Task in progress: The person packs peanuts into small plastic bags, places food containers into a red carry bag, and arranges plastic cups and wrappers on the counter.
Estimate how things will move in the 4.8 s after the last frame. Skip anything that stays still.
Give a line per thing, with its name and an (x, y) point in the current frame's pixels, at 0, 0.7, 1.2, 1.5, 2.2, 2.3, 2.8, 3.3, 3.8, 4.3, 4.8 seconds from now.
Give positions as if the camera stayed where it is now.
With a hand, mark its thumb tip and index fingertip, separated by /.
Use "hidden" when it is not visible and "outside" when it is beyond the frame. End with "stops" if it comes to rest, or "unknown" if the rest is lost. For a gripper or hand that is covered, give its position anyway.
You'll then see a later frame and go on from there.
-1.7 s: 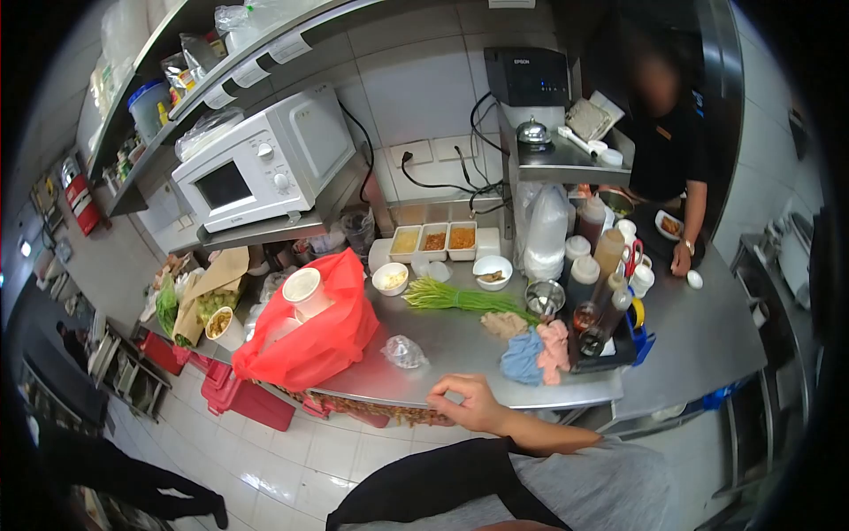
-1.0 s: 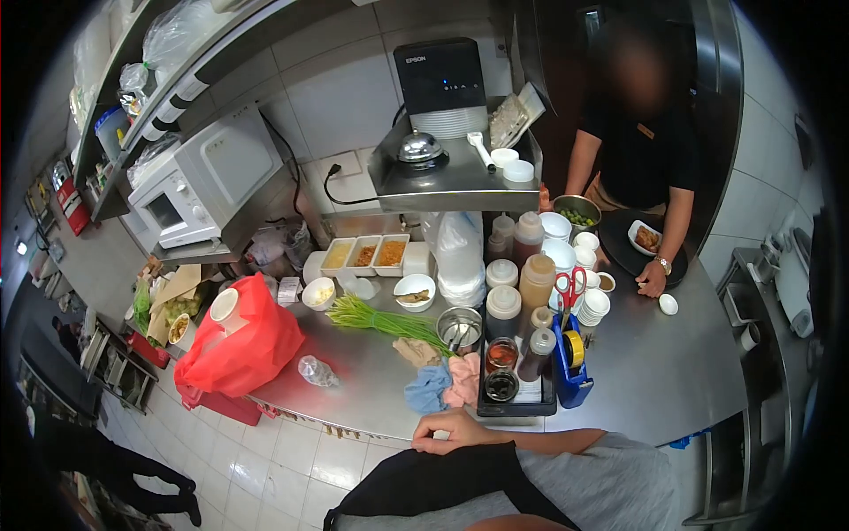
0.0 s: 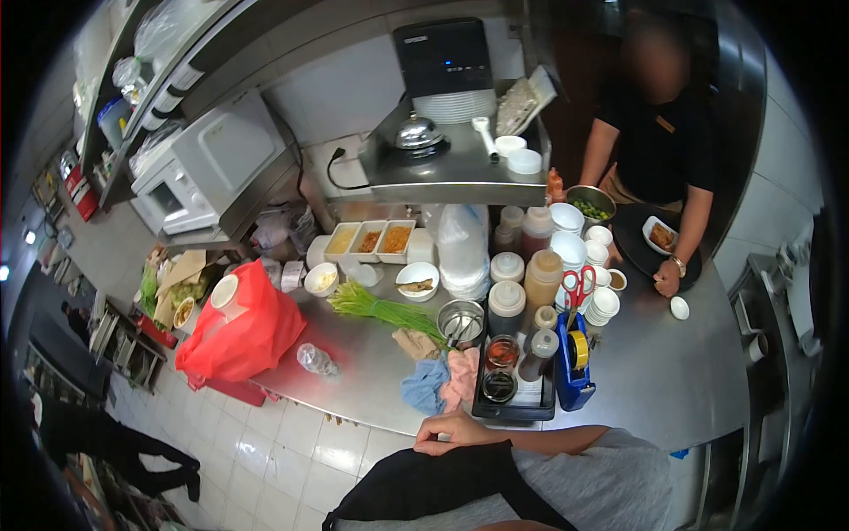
left hand: (394, 472)/(389, 466) outside outside outside outside outside stops
right hand: (419, 448)/(420, 445) (382, 467)/(384, 466) (375, 484)/(375, 481) (397, 466)/(395, 464) (403, 467)/(399, 462) stops

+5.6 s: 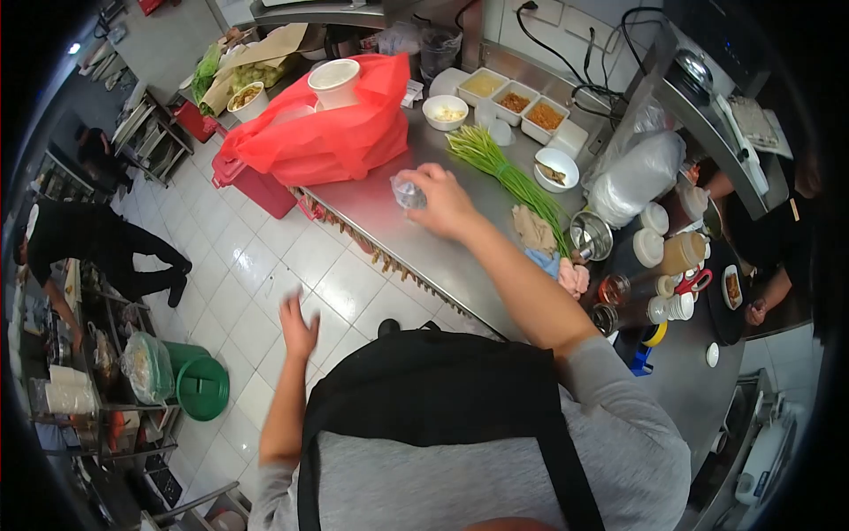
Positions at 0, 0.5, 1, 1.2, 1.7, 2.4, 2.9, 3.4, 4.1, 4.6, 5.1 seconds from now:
red carry bag: (325, 133) (316, 127) (306, 138) (305, 139) (325, 135) (308, 92) (303, 100) (290, 105) (315, 112) (327, 96) (307, 94)
small clear plastic packet: (409, 192) (331, 141) (310, 143) (302, 144) (284, 146) hidden hidden hidden hidden hidden hidden
small white lidded paper cup: (336, 82) (336, 82) (336, 82) (336, 82) (336, 82) hidden hidden hidden (334, 74) (287, 62) hidden
left hand: (317, 318)/(299, 294) (291, 172)/(297, 165) (289, 200)/(293, 194) (281, 194)/(285, 186) (241, 145)/(230, 127) (184, 32)/(187, 19) (170, 43)/(171, 29) (166, 52)/(166, 42) (204, 35)/(191, 24) (279, 82)/(275, 22) (177, 62)/(176, 48)
right hand: (411, 217)/(407, 188) (325, 155)/(307, 133) (316, 163)/(316, 151) (315, 163)/(317, 150) (310, 99)/(301, 78) outside (325, 74)/(313, 77) (294, 100)/(291, 93) (349, 64)/(369, 61) (360, 8)/outside outside

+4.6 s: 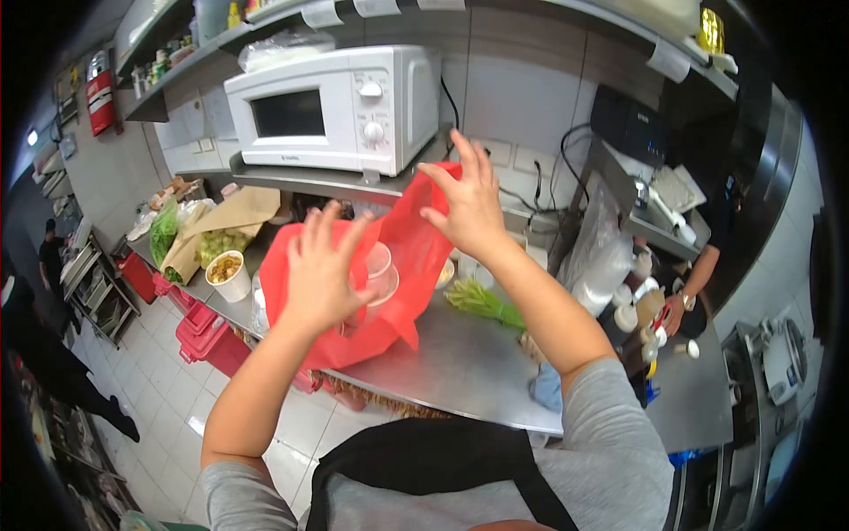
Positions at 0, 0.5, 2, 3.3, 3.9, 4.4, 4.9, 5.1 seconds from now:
red carry bag: (365, 281) (338, 279) (338, 286) stops
white printed order slip: hidden hidden hidden hidden (473, 342) (547, 388) (599, 380) (611, 380)
left hand: (359, 279)/(363, 214) (216, 232)/(210, 211) (378, 251)/(381, 243) outside (452, 345)/(453, 333) (521, 393)/(520, 385) (575, 378)/(576, 368) (589, 379)/(593, 369)
right hand: (434, 204)/(428, 175) (462, 88)/(451, 86) (397, 336)/(392, 319) (682, 406)/(683, 403) (651, 379)/(647, 390) (659, 397)/(655, 397) (681, 385)/(676, 384) (635, 378)/(627, 372)

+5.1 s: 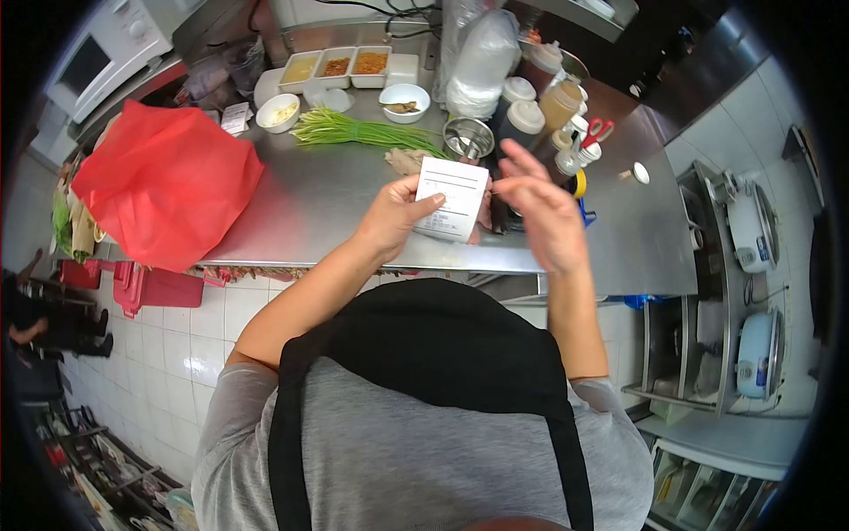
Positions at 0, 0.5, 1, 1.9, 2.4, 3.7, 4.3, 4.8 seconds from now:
red carry bag: (167, 183) (167, 183) (167, 183) (97, 235) (88, 253) (91, 238) (63, 233) (102, 229)
white printed order slip: (450, 199) (336, 201) (67, 85) (74, 206) (151, 235) (151, 222) stops
left hand: (445, 198)/(454, 183) (329, 201)/(339, 186) (94, 186)/(77, 158) (27, 277)/(31, 240) (26, 276)/(30, 243) (35, 323)/(34, 255) unknown
right hand: (518, 195)/(501, 185) (336, 183)/(358, 121) unknown

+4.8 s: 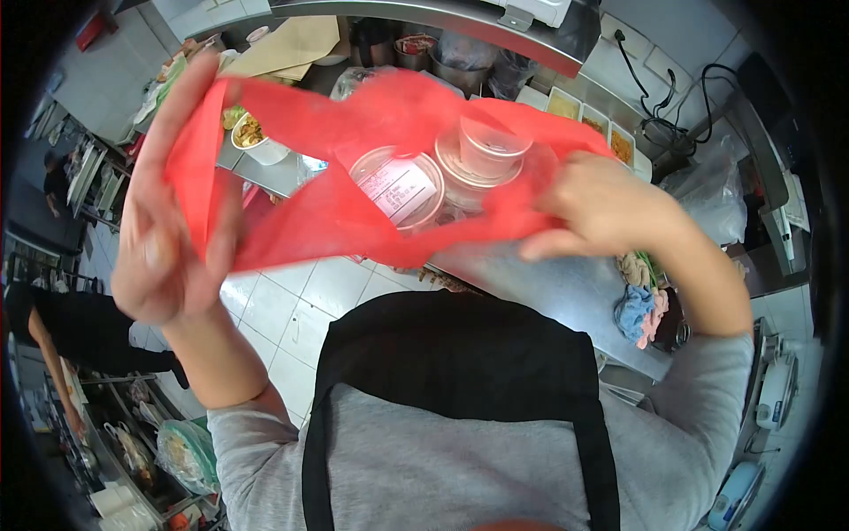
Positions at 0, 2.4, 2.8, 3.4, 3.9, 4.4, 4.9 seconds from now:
red carry bag: (385, 179) (769, 408) (778, 358) (772, 290) (764, 285) stops
small white sauce dish: (730, 323) (730, 323) (730, 323) (730, 323) (730, 323) (734, 305) hidden
wooden clothespin: hidden hidden hidden (737, 327) (737, 327) (737, 327) (718, 326)
left hand: (158, 237)/(204, 80) (491, 454)/(488, 447) (583, 412)/(578, 410) (616, 422)/(610, 420) (582, 452)/(575, 451) (586, 449)/(576, 445) (566, 476)/(555, 476)

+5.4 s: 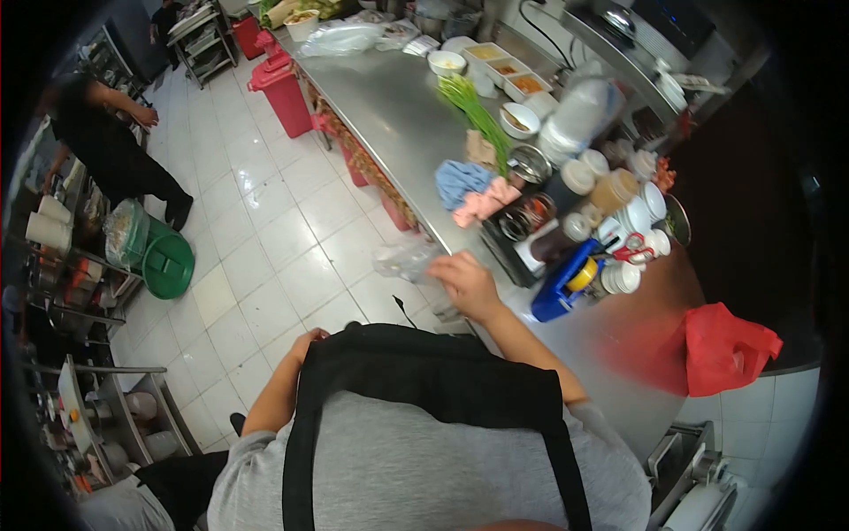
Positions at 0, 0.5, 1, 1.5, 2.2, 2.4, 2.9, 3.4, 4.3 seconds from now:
wooden clothespin: (520, 207) (413, 133) hidden hidden (440, 135) stops
clear plastic wrapper with blue label: (340, 40) (340, 40) (340, 40) (341, 39) (348, 58) (364, 69) (372, 81) (367, 71) (342, 40)
stack of clear plastic lids: hidden hidden hidden (340, 27) (346, 47) (360, 60) (384, 77) (382, 60) (369, 18)
stack of clear plastic cups: hidden hidden hidden hidden (347, 40) (364, 51) (379, 56) (379, 56) (381, 17)
left hand: (330, 346)/(327, 337) (239, 343)/(235, 343) (254, 210)/(251, 209) (300, 37)/(297, 34) (322, 50)/(329, 46) (336, 60)/(345, 55) (360, 72)/(379, 62) (362, 66)/(374, 54) (362, 23)/(369, 12)
right hand: (444, 277)/(435, 270) (398, 157)/(397, 153) (373, 63)/(379, 60) (360, 28)/(362, 19) (357, 48)/(362, 42) (372, 62)/(381, 58) (388, 88)/(410, 91) (377, 59)/(407, 60) (367, 13)/(374, 17)

